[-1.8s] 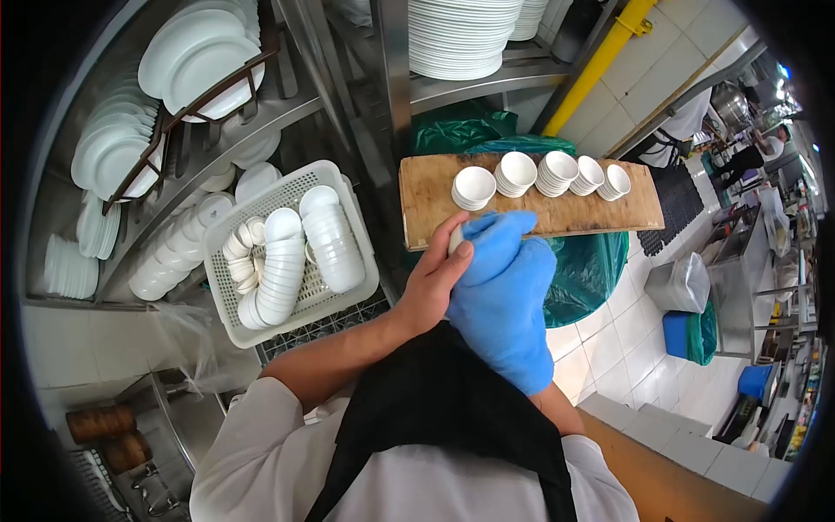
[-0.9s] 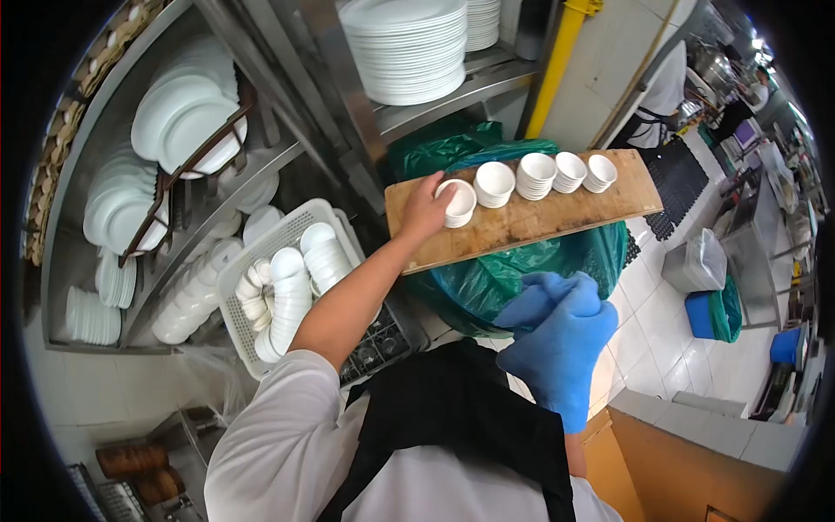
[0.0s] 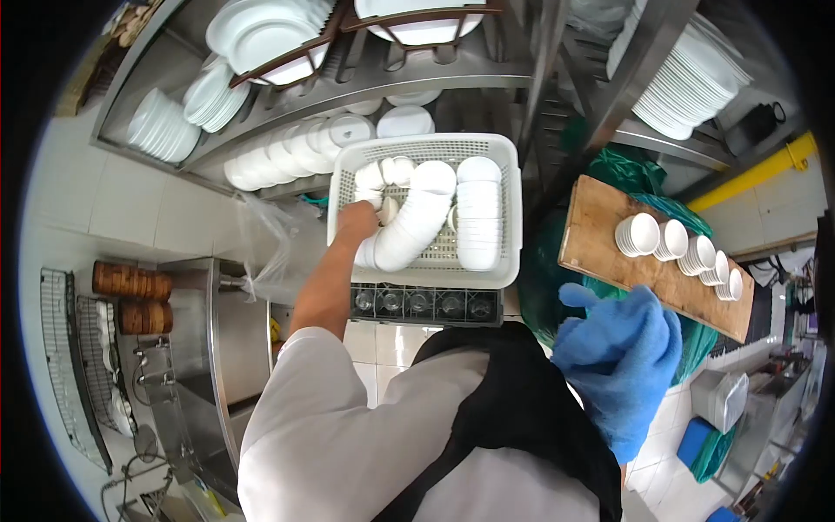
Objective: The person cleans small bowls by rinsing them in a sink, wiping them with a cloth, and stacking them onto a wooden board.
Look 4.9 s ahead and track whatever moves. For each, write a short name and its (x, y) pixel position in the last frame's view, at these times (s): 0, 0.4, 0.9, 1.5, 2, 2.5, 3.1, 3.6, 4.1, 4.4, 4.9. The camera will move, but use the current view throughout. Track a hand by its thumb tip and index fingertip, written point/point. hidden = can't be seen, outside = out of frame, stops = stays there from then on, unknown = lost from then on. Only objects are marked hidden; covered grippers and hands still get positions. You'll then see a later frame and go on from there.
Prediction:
blue cloth: (620, 359) (621, 339) (648, 348) (674, 391) (670, 420) (670, 406) (657, 399) (629, 399) (642, 389) (648, 406) (636, 364)
small white bowl: hidden (438, 200) (632, 303) (630, 289) (639, 231) stops
left hand: (374, 212)/(367, 213) (430, 189)/(437, 195) (622, 337)/(632, 284) (644, 272)/(648, 268) (652, 225)/(646, 193) (651, 252)/(651, 211) (653, 260)/(655, 211) (443, 171)/(440, 167) (390, 195)/(380, 198) (363, 189)/(359, 191) (601, 302)/(603, 312)
right hand: (604, 321)/(634, 292) (624, 310)/(642, 281) (639, 315)/(657, 309) (682, 356)/(687, 351) (697, 383)/(681, 392) (682, 365)/(673, 371) (641, 365)/(663, 362) (603, 399)/(612, 384) (662, 333)/(640, 343) (637, 385)/(644, 377) (635, 340)/(646, 334)

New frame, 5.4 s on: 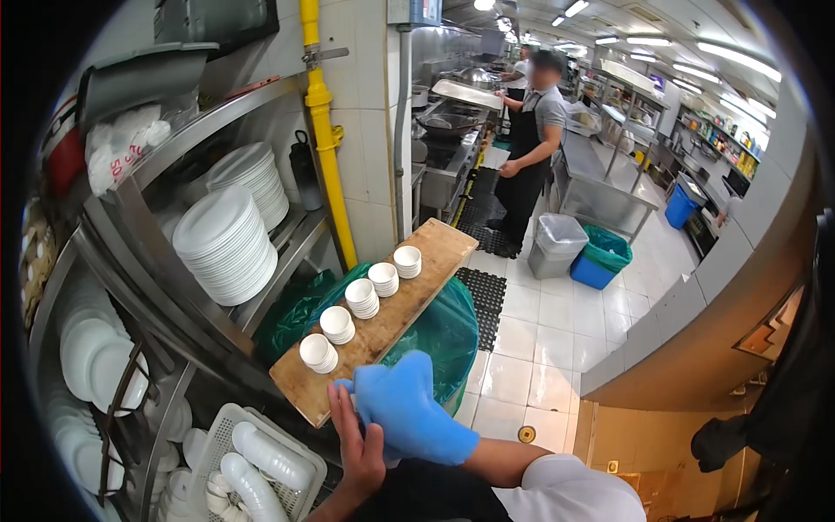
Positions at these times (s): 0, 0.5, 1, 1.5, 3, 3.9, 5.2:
blue cloth: (411, 408) (427, 416) (459, 391) (460, 395) (378, 426) (365, 421) (381, 418)
small white bowl: hidden (376, 417) (292, 340) (314, 347) stops
small white bowl: hidden hidden hidden hidden (222, 501) (339, 412) (332, 321)
left hand: (362, 421)/(335, 387) (357, 421)/(366, 413) (295, 355)/(292, 348) (320, 363)/(311, 346) (206, 491)/(212, 492) (315, 419)/(314, 396) (339, 382)/(328, 367)
right hand: (361, 396)/(369, 394) (386, 421)/(373, 391) (420, 379)/(434, 370) (417, 398)/(427, 380) (358, 455)/(326, 401) (337, 409)/(329, 387) (358, 435)/(346, 376)

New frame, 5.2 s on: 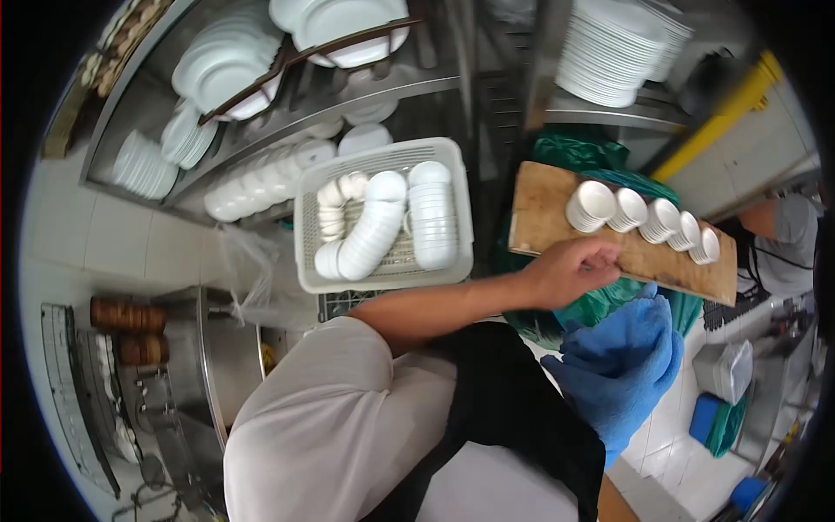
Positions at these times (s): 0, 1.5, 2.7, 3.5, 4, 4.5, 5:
blue cloth: (620, 365) (591, 327) (640, 369) (642, 395) (592, 364) (532, 334) (514, 317)
small white bowl: hidden (384, 205) (568, 304) (620, 250) stops
left hand: (606, 271)/(609, 245) (381, 200)/(384, 205) (578, 289)/(579, 289) (619, 259)/(618, 247) (365, 207)/(366, 208) (340, 224)/(335, 227) (345, 224)/(344, 226)
right hand: (582, 345)/(643, 298) (551, 293)/(587, 268) (630, 337)/(662, 330) (627, 368)/(660, 357) (566, 322)/(613, 292) (490, 289)/(541, 254) (472, 308)/(482, 283)

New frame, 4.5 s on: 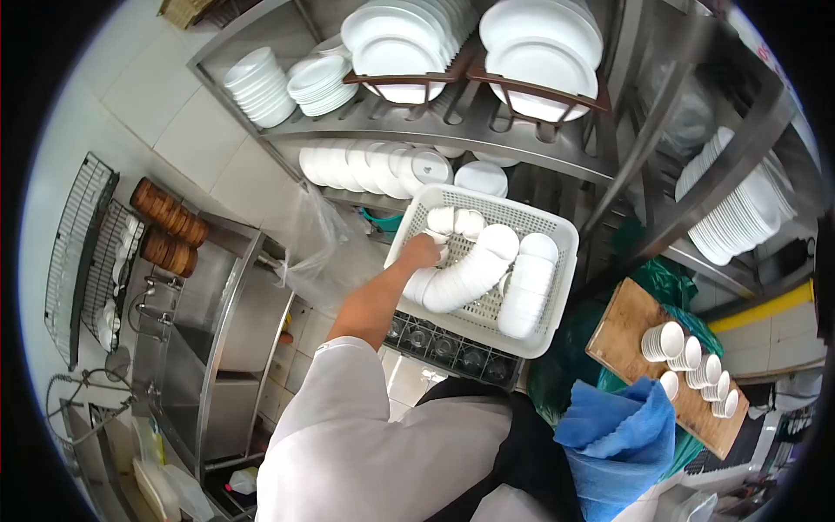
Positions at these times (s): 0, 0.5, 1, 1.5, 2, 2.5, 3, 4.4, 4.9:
blue cloth: (618, 441) (602, 421) (598, 417) (610, 407) (624, 418) (633, 451) (656, 506) outside outside
small white bowl: hidden (449, 253) (449, 249) (502, 281) (614, 383) (642, 407) (681, 398) (674, 384) (674, 384)
left hand: (435, 249)/(428, 248) (443, 253)/(439, 253) (445, 251)/(441, 250) (487, 263)/(494, 272) (608, 393)/(622, 373) (633, 393)/(641, 383) (662, 414)/(665, 411) (647, 423)/(661, 420) (562, 399)/(581, 385)
right hand: (601, 396)/(652, 386) (570, 401)/(591, 386) (568, 385)/(598, 358) (590, 379)/(616, 365) (619, 385)/(636, 377) (617, 422)/(651, 415) (652, 477)/(668, 479) outside (481, 511)/(479, 521)

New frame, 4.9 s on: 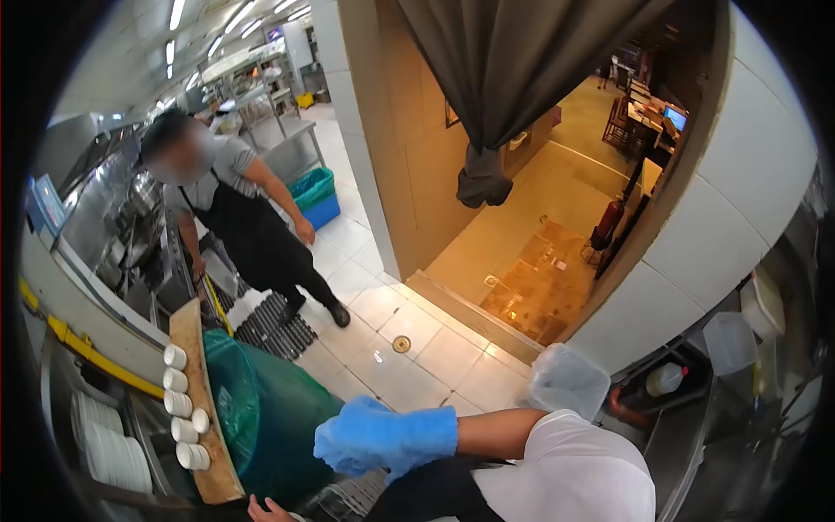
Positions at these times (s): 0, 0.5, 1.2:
blue cloth: (382, 437) (405, 465) (299, 468)
left hand: (267, 500)/(252, 497) (395, 493)/(369, 480) (288, 521)/(278, 502)
right hand: (350, 455)/(352, 447) (380, 496)/(360, 493) (289, 405)/(293, 406)

